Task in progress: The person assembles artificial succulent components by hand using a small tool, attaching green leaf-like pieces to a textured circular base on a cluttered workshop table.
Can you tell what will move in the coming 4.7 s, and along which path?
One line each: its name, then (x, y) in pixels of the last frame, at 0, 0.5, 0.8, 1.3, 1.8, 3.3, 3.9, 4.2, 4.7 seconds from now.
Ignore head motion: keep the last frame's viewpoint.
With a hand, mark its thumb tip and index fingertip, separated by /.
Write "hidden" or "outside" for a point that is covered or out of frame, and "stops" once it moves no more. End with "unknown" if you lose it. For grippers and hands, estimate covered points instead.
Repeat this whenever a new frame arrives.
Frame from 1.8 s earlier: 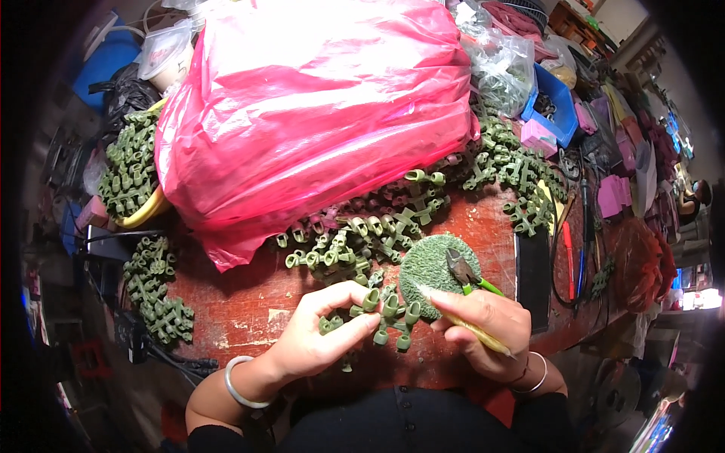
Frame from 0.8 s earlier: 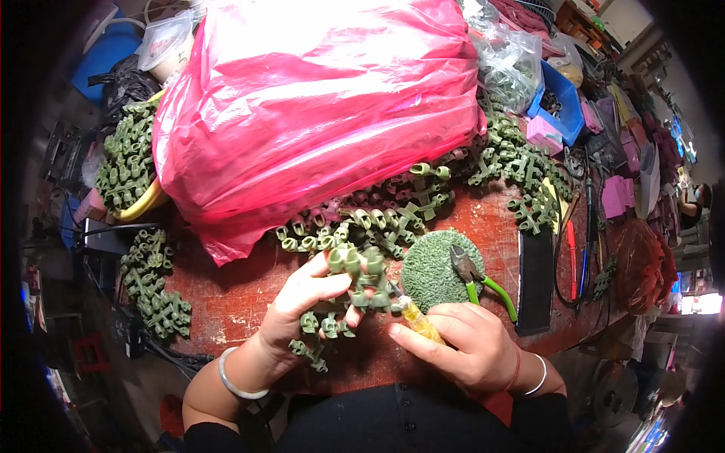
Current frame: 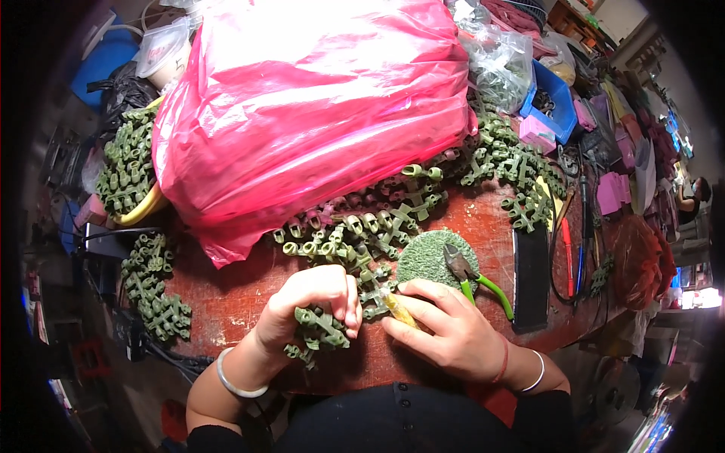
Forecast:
yellow-handled craft knife: (408, 320) (411, 320) (413, 324) (450, 314) (447, 362) (434, 350) (428, 360) (425, 357) (420, 352)
green plastic leaf sprig: (377, 297) (379, 314) (379, 318) (402, 322) (390, 310) (390, 310) (388, 301) stops
small bunch of green plastic sprigs: (316, 334) (325, 316) (347, 334) (345, 329) (342, 333) (337, 352) stops
left hand: (324, 282)/(331, 314) (352, 292)/(347, 298) (375, 343)/(373, 297) (381, 337)/(390, 323) (371, 318)/(385, 315) (374, 327)/(385, 323) (371, 318)/(374, 318) (370, 316)/(376, 312) (370, 313)/(379, 307)
right hand: (409, 340)/(400, 325) (413, 342)/(400, 328) (413, 341)/(401, 327) (428, 321)/(417, 297) (412, 381)/(400, 334) (416, 358)/(398, 339) (416, 365)/(397, 350) (416, 360)/(394, 342) (417, 357)/(388, 339)

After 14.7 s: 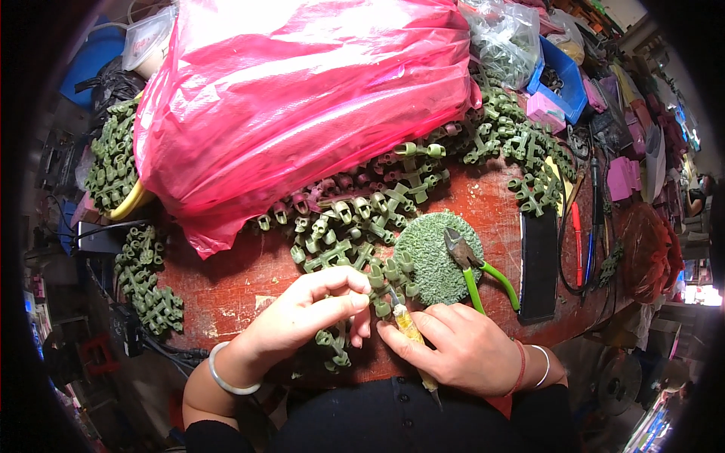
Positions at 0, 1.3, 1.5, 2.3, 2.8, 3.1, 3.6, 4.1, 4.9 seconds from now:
yellow-handled craft knife: (416, 342) (435, 338) (429, 342) (480, 345) (462, 369) (438, 347) (444, 335) (437, 340) (430, 337)
green plastic leaf sprig: (391, 283) (393, 301) (393, 308) (397, 312) (389, 298) (384, 302) (384, 308) stops
small bunch of green plastic sprigs: hidden (338, 328) (340, 327) (338, 322) (331, 328) (331, 330) (327, 340) stops
right hand: (419, 357)/(385, 331) (407, 343)/(404, 309) (405, 346)/(403, 318) (427, 335)/(431, 299) (413, 363)/(406, 338) (427, 350)/(404, 325) (428, 334)/(408, 308) (422, 342)/(404, 320) (420, 337)/(401, 312)

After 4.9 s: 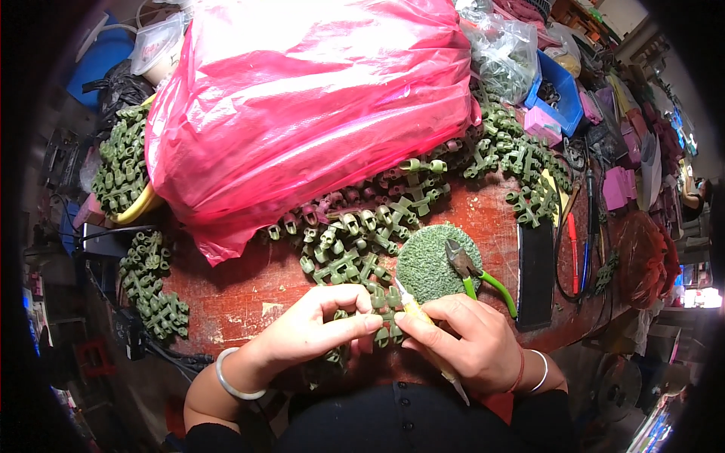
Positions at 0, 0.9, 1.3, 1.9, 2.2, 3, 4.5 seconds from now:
yellow-handled craft knife: (432, 342) (423, 344) (423, 344) (423, 347) (425, 352) stops
left hand: (379, 318)/(370, 330) (377, 313)/(376, 323) (376, 313)/(378, 324) (377, 314)/(381, 312) (377, 314)/(383, 309) (379, 315)/(381, 319) (377, 313)/(376, 320)
right hand: (422, 342)/(404, 318) (417, 349)/(403, 326) (416, 349)/(403, 328) (409, 358)/(399, 333) (407, 362)/(399, 335) (406, 362)/(399, 338) (421, 362)/(399, 341)

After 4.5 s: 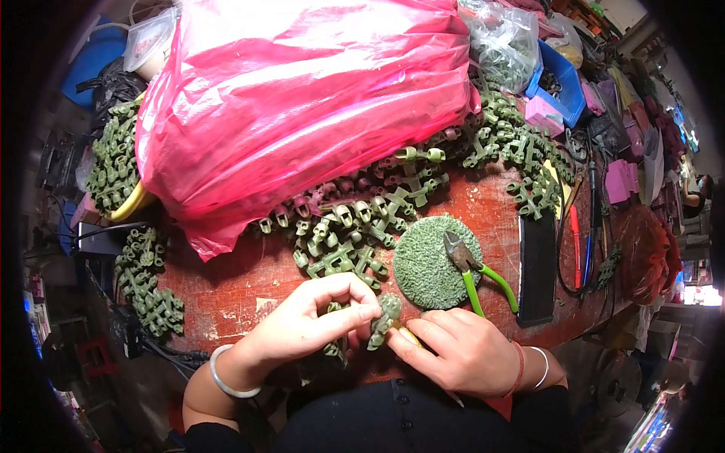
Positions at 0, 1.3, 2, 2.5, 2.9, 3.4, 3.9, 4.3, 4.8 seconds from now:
yellow-handled craft knife: (419, 350) (413, 348) (413, 348) (414, 347) (413, 348) (412, 348) (431, 355) (459, 353) (465, 344)
green plastic leaf sprig: (384, 320) (385, 321) (385, 321) (386, 321) (386, 322) (387, 323) (386, 310) (400, 321) (401, 322)
left hand: (373, 308)/(372, 315) (373, 308)/(372, 314) (372, 309)/(372, 314) (372, 310)/(373, 313) (371, 311)/(374, 313) (370, 309)/(371, 311) (370, 307)/(373, 310) (376, 331)/(382, 326) (377, 339)/(377, 338)
right hand: (420, 358)/(397, 337) (417, 357)/(398, 334) (422, 361)/(396, 338) (422, 361)/(396, 338) (422, 361)/(396, 339) (422, 362)/(396, 340) (418, 351)/(404, 315) (417, 367)/(406, 330) (431, 363)/(409, 334)

